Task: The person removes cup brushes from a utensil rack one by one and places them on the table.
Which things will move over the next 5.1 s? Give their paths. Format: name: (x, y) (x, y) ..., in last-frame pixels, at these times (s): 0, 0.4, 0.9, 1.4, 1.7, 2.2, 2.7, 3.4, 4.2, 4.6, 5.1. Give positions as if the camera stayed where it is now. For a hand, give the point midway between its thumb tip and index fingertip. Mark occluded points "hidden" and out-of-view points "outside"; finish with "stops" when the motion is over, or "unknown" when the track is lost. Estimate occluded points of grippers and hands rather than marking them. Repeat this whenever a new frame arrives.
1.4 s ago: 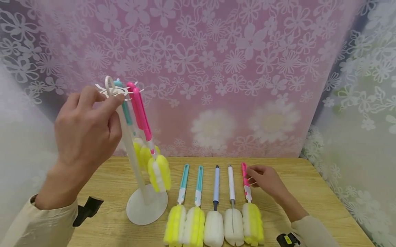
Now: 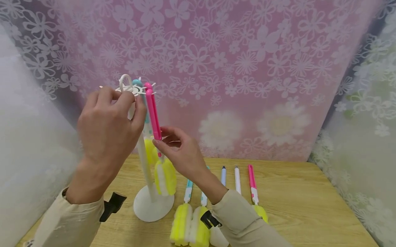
pink-handled yellow sponge brush: (159, 141) (158, 140) (163, 142) (206, 139) (245, 139) (285, 172) (280, 199) (273, 202) stops
right hand: (161, 136) (160, 136) (166, 136) (208, 128) (249, 128) (288, 154) (279, 180) (272, 187) (281, 185) (276, 179) (259, 173)

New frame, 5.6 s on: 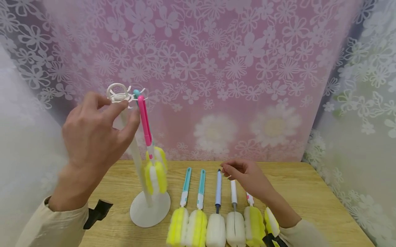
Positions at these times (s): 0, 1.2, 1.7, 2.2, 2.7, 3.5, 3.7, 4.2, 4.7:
pink-handled yellow sponge brush: (150, 146) (145, 142) (148, 144) (210, 142) (285, 159) (289, 198) (285, 200) (283, 200) (282, 197)
left hand: (133, 105) (131, 104) (130, 105) (130, 106) (130, 105) (130, 107) (130, 107) (129, 106) (125, 110)
right hand: (226, 167) (151, 139) (156, 141) (219, 137) (292, 150) (288, 182) (285, 185) (288, 187) (272, 173)

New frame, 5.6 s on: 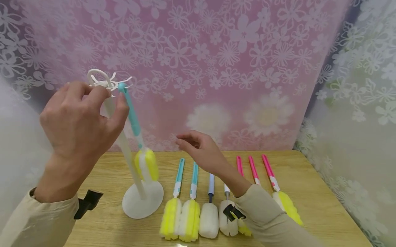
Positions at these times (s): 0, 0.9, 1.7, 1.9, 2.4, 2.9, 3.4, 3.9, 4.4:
teal-handled yellow sponge brush: (139, 136) (133, 133) (186, 118) (225, 115) (295, 137) (304, 177) (297, 187) (293, 189) (292, 189)
right hand: (182, 139) (136, 129) (190, 112) (229, 110) (299, 127) (302, 158) (294, 170) (288, 174) (290, 168)

